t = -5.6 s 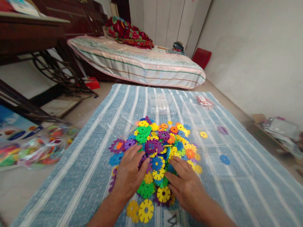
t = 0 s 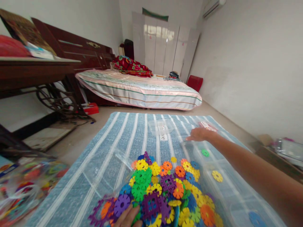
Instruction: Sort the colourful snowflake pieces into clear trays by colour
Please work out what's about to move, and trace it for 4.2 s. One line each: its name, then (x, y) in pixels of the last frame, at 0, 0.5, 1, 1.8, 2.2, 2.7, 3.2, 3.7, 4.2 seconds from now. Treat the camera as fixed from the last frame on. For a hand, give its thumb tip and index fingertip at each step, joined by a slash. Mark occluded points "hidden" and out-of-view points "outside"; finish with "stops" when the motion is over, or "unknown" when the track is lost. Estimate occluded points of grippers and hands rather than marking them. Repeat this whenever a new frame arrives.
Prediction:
small purple snowflake piece: hidden hidden hidden (129, 202) (146, 212) outside outside (224, 180) (252, 169)
right hand: (185, 139)/(193, 139) (160, 136)/(160, 132) unknown

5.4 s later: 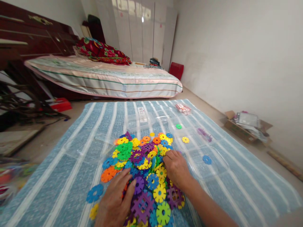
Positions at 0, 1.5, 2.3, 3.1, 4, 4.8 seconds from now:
right hand: (165, 161)/(164, 164) (167, 167)/(164, 171) (168, 181)/(167, 187) (166, 180)/(165, 187) (159, 178)/(159, 183) (167, 174)/(165, 177)

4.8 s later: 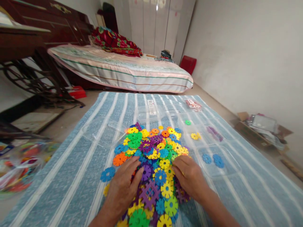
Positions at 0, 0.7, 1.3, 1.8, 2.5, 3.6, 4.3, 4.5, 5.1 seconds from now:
yellow snowflake piece: hidden (169, 160) (194, 135) stops
yellow snowflake piece: hidden hidden hidden hidden hidden (177, 164) (178, 164) (177, 165) (197, 143)
left hand: (141, 171)/(140, 164) (142, 171)/(141, 164) (142, 170)/(141, 164) (143, 168)/(142, 161) (169, 224)/(170, 189) (173, 193)/(173, 176) (169, 196)/(170, 184) (163, 191)/(167, 181) (127, 158)/(126, 153)
right hand: (174, 166)/(172, 168) (177, 159)/(171, 162) (175, 170)/(172, 167) (169, 170)/(169, 167) (169, 169)/(170, 167) (177, 165)/(175, 167) (179, 166)/(178, 169) (181, 166)/(178, 170) (179, 161)/(175, 159)

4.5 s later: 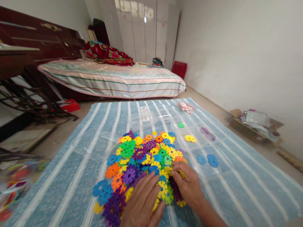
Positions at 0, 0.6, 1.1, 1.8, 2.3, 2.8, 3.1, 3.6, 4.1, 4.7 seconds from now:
yellow snowflake piece: (171, 170) (189, 146) stops
purple square lattice piece: (142, 195) (142, 195) (142, 195) (142, 195) (142, 195) (142, 195) (142, 195) (142, 195) (139, 186) (182, 148)
left hand: (158, 199)/(161, 188) (120, 169)/(119, 164) (123, 169)/(121, 165) stops
right hand: (174, 171)/(172, 175) (172, 166)/(169, 164) (161, 200)/(160, 182) (179, 157)/(178, 158) (166, 174)/(162, 172) (159, 178)/(157, 173) (163, 173)/(162, 175) (183, 168)/(182, 167) (138, 204)/(145, 177) (183, 154)/(187, 146)

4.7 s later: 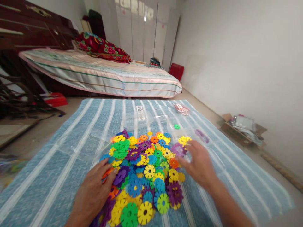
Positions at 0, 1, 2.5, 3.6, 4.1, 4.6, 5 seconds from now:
purple square lattice piece: (179, 150) (207, 139) stops
lime green snowflake piece: hidden hidden hidden (162, 155) (170, 144) (151, 135) (110, 143)
left hand: (116, 171)/(114, 168) (116, 172)/(114, 169) (116, 172)/(115, 170) (116, 172)/(115, 170) (115, 172)/(114, 170) (114, 174)/(114, 171) (113, 178)/(115, 173)
right hand: (179, 157)/(183, 149) (163, 158)/(159, 158) (155, 169)/(154, 165) (165, 152)/(165, 157) (172, 141)/(172, 145) (153, 132)/(156, 137) (112, 137)/(117, 143)

